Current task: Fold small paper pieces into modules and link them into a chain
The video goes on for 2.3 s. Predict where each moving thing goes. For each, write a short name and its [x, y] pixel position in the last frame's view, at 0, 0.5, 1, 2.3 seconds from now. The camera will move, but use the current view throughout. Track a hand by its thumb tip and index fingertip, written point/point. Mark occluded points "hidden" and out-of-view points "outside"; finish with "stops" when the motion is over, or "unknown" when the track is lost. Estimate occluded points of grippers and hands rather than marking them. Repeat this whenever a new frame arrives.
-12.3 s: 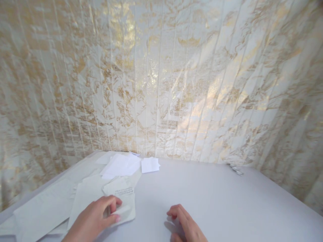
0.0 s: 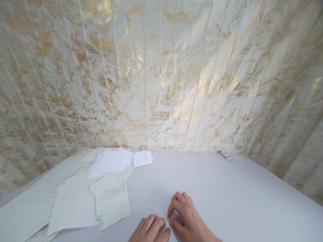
small lined paper piece: [162, 216] [164, 225] [164, 229] [165, 222]
right hand: [177, 223]/[170, 220] [171, 230]/[168, 219] [173, 227]/[168, 230] [164, 234]/[172, 239]

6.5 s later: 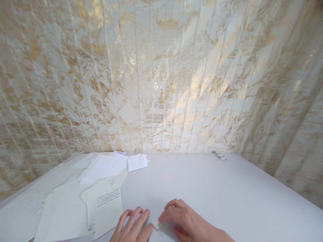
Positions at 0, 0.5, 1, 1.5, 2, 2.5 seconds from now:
right hand: [179, 230]/[158, 226] [166, 237]/[158, 236] [161, 226]/[159, 228] [158, 228]/[159, 223] [174, 227]/[160, 219] [156, 229]/[159, 227]

